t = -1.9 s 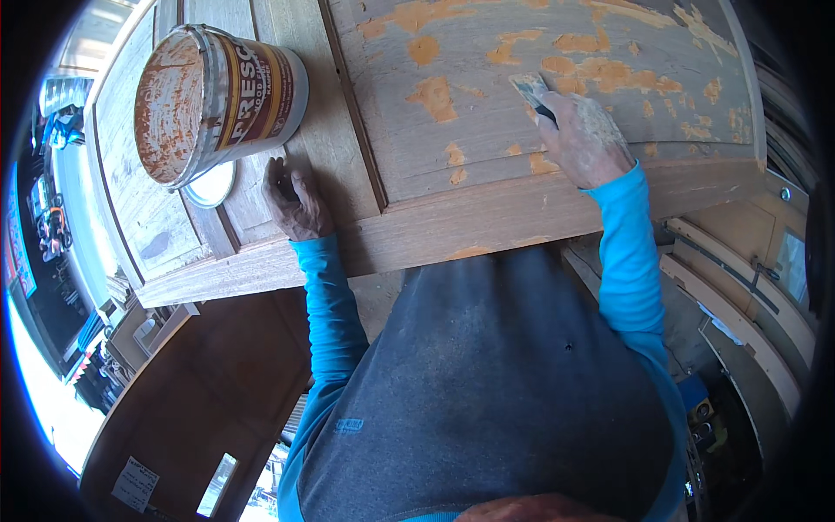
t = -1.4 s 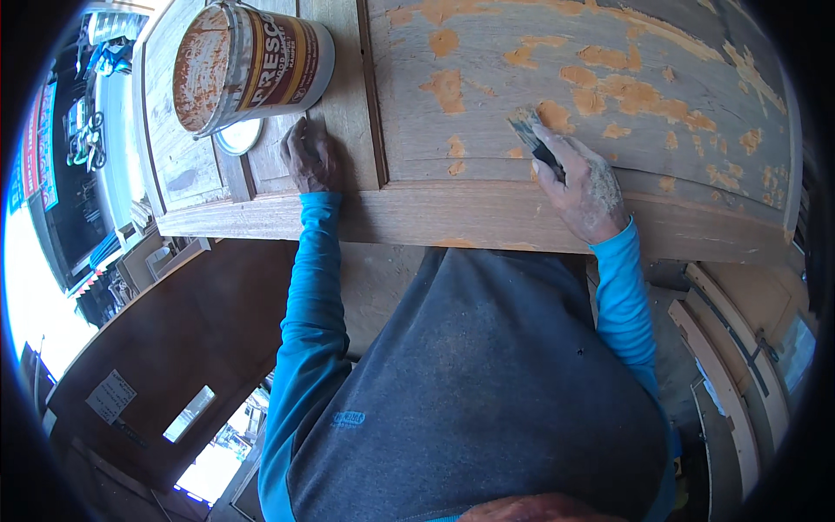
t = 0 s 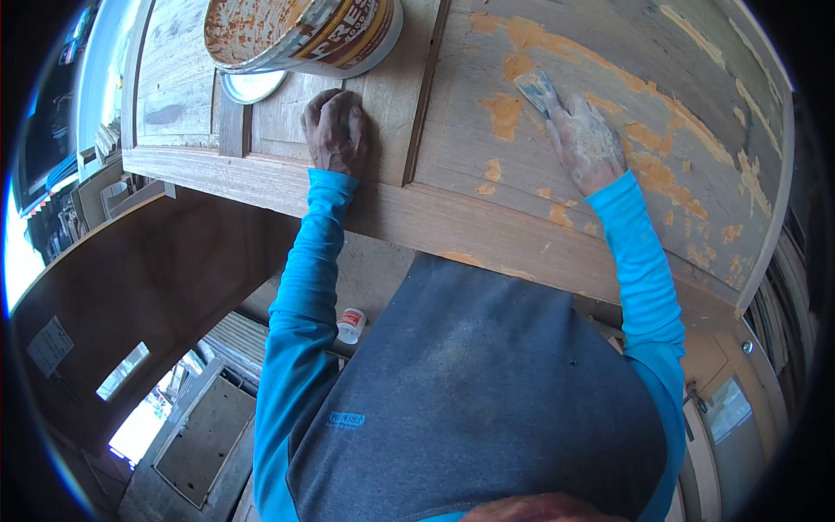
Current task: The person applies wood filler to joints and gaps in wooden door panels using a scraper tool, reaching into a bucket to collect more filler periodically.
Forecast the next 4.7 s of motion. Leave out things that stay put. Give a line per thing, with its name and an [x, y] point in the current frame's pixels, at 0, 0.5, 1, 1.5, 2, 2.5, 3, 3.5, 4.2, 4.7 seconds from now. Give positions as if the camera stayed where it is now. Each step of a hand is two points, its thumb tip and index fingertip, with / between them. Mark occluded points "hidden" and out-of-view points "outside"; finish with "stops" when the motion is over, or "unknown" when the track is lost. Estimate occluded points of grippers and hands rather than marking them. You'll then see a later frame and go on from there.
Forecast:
metal putty scraper with black handle: [539, 94] [542, 98] [535, 74] outside outside [357, 17] outside [454, 18] [448, 53] [441, 31]
plastic bucket of orange wood filler: [304, 29] [304, 29] [304, 29] [304, 29] [304, 29] [303, 7] [303, 8] [290, 15] [322, 38] [328, 36]
left hand: [357, 110]/[353, 96] [357, 110]/[353, 95] [359, 109]/[354, 94] [357, 104]/[353, 92] [223, 80]/[232, 53] [231, 19]/outside [230, 17]/outside [226, 35]/[220, 8] [254, 66]/[222, 23] [263, 69]/[226, 25]
right hand: [551, 122]/[550, 93] [565, 129]/[557, 103] [558, 99]/[544, 78] [590, 34]/[578, 0] outside [414, 30]/[370, 5] outside [479, 24]/[496, 49] [481, 77]/[495, 58] [489, 79]/[475, 42]

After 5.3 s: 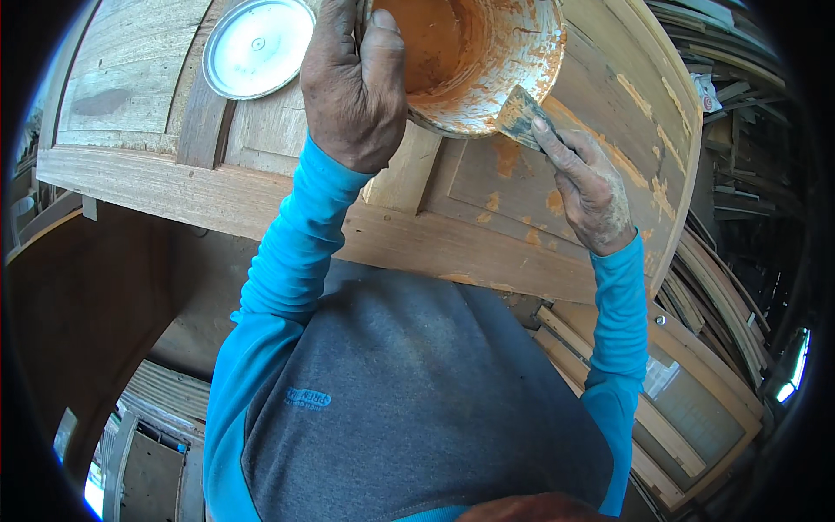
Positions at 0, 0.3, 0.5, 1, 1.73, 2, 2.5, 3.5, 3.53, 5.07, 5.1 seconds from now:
metal putty scraper with black handle: [526, 120] [546, 179] [576, 167] [583, 134] [561, 172] [549, 184] [546, 144] [526, 138] [523, 135] [501, 175] [504, 177]
plastic bucket of orange wood filler: [459, 55] [421, 26] [442, 42] [487, 85] [510, 93] [523, 96] [388, 52] [396, 50] [397, 49] [382, 8] [381, 8]
left hand: [384, 13]/outside outside [347, 8]/outside [438, 76]/[435, 2] [487, 113]/[538, 55] [502, 103]/[547, 45] outside outside outside outside outside
right hand: [559, 169]/[534, 121] [578, 199]/[556, 165] [586, 206]/[583, 176] [614, 172]/[613, 144] [589, 198]/[585, 175] [579, 211]/[573, 183] [555, 171]/[555, 157] [529, 164]/[534, 143] [527, 166]/[532, 142] [506, 207]/[509, 180] [510, 210]/[513, 183]

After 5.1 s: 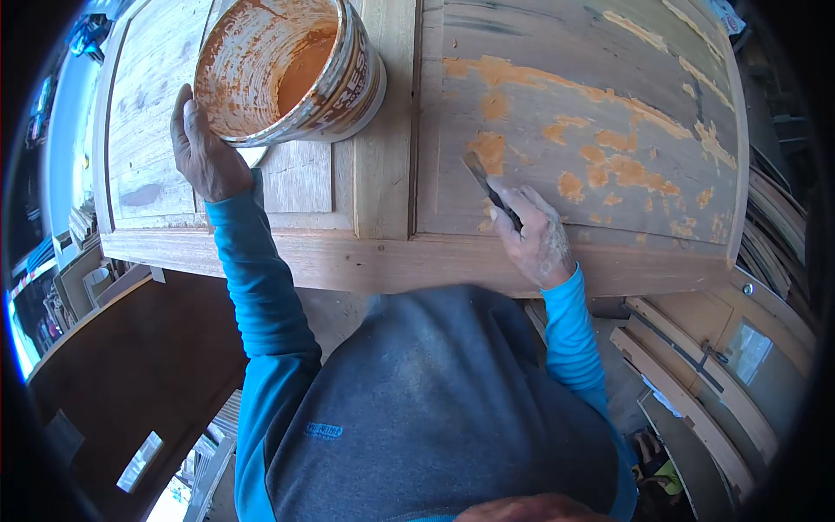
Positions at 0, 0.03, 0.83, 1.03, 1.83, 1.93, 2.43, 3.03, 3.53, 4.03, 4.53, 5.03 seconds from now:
metal putty scraper with black handle: [483, 177] [487, 179] [541, 226] [529, 229] [476, 238] [460, 242] [448, 238] [515, 226] [535, 192] [449, 209] [478, 166] [501, 200]
plastic bucket of orange wood filler: [290, 72] [289, 72] [327, 153] [348, 166] [293, 131] [278, 111] [285, 92] [311, 148] [285, 97] [272, 143] stops
left hand: [190, 106]/[189, 86] [187, 106]/[186, 88] [251, 192]/[224, 158] [273, 199]/[240, 162] [212, 137]/[213, 115] [210, 145]/[210, 121] [220, 155]/[208, 125] [265, 194]/[218, 165] [231, 122]/[217, 92] [208, 131]/[207, 105] [271, 236]/[255, 210] [239, 205]/[209, 186]
right hand: [497, 211]/[494, 180] [504, 214]/[500, 183] [557, 251]/[549, 226] [547, 251]/[538, 224] [491, 261]/[484, 237] [480, 266]/[474, 241] [466, 265]/[461, 237] [531, 249]/[523, 225] [537, 219]/[540, 192] [458, 243]/[462, 226] [480, 213]/[487, 186] [492, 233]/[496, 217]

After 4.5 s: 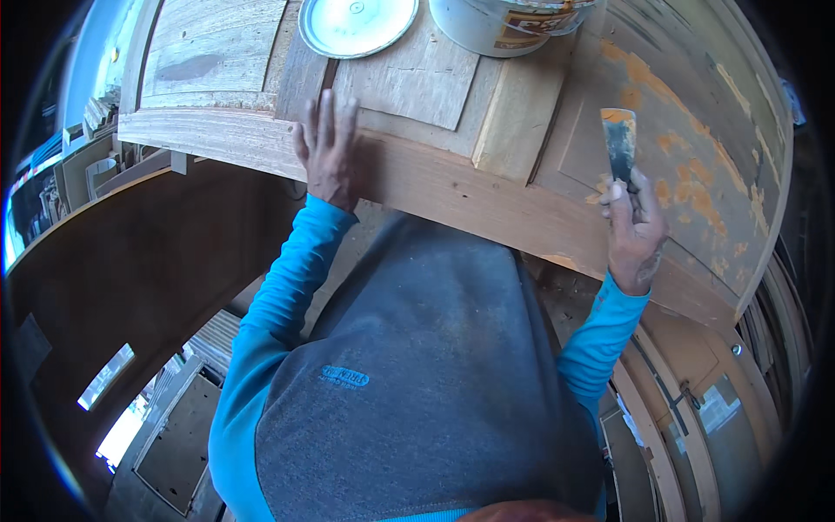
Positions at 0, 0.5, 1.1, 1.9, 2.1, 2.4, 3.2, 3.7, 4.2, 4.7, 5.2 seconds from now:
metal putty scraper with black handle: [620, 145] [610, 183] [609, 181] [613, 184] [615, 176] [586, 154] [627, 247] [587, 148] [544, 95] hidden hidden
plastic bucket of orange wood filler: [509, 21] [509, 21] [509, 21] outside outside outside [461, 5] outside [422, 5] [451, 12] [454, 17]
left hand: [357, 141]/[353, 105] [333, 94]/[303, 64] outside outside outside outside outside outside [331, 13]/outside [396, 68]/outside [388, 65]/outside
right hand: [613, 187]/[617, 166] [596, 210]/[598, 196] [578, 190]/[573, 190] [586, 198]/[583, 192] [591, 194]/[589, 188] [568, 180]/[580, 176] [606, 266]/[617, 255] [576, 178]/[583, 168] [543, 107]/[556, 74] [492, 78]/[488, 59] [485, 83]/[482, 68]

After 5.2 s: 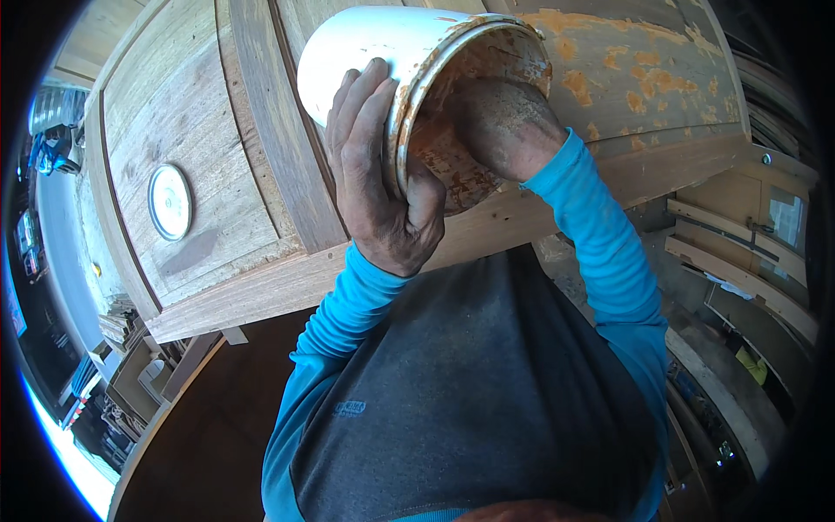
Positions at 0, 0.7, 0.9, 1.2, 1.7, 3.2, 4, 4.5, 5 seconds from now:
metal putty scraper with black handle: hidden [440, 126] [462, 110] [547, 80] [531, 71] [531, 56] [520, 55] [522, 54] [516, 53]
plastic bucket of orange wood filler: [428, 94] [423, 95] [399, 82] [349, 68] [320, 61] [357, 107] stops
left hand: [406, 166]/[385, 83] [380, 140]/[334, 70] [319, 123]/[285, 67] [246, 112]/[241, 73] [222, 106]/[228, 78] [260, 150]/[240, 152] [255, 154]/[232, 162] stops
right hand: [465, 122]/[452, 111] [484, 138]/[478, 132] [523, 136]/[513, 132] [588, 120]/[566, 113] [542, 96]/[542, 83] [559, 59]/[549, 54] [555, 56]/[533, 49] [562, 56]/[533, 48] [553, 55]/[528, 45]

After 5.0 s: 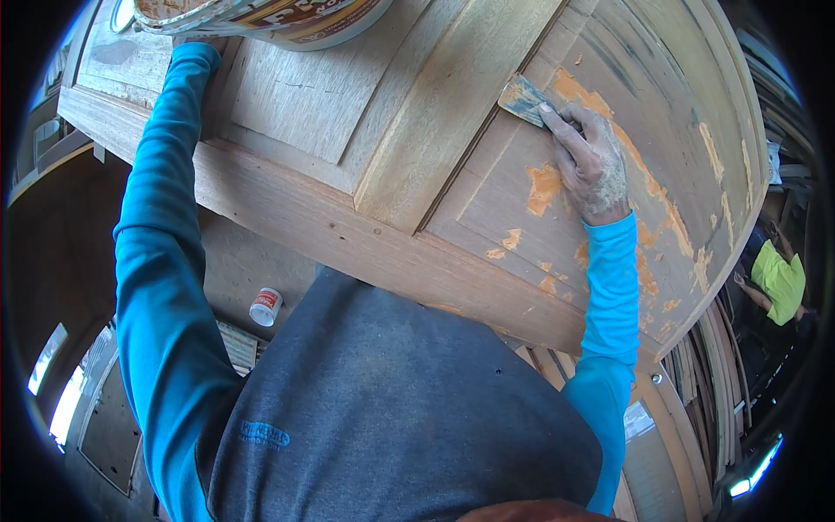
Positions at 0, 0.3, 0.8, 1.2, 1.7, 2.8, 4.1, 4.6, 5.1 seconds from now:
metal putty scraper with black handle: [526, 102] [527, 104] [533, 107] [542, 101] [540, 104] [496, 180] [398, 249] [350, 273] [346, 251]
left hand: [214, 0]/outside [213, 2]/outside [211, 4]/outside [211, 2]/outside outside outside outside stops
right hand: [561, 140]/[545, 108] [560, 143]/[542, 109] [569, 154]/[556, 115] [564, 139]/[555, 104] [561, 143]/[550, 112] [517, 215]/[509, 185] [375, 285]/[399, 260] [337, 303]/[360, 277] [324, 277]/[350, 256]

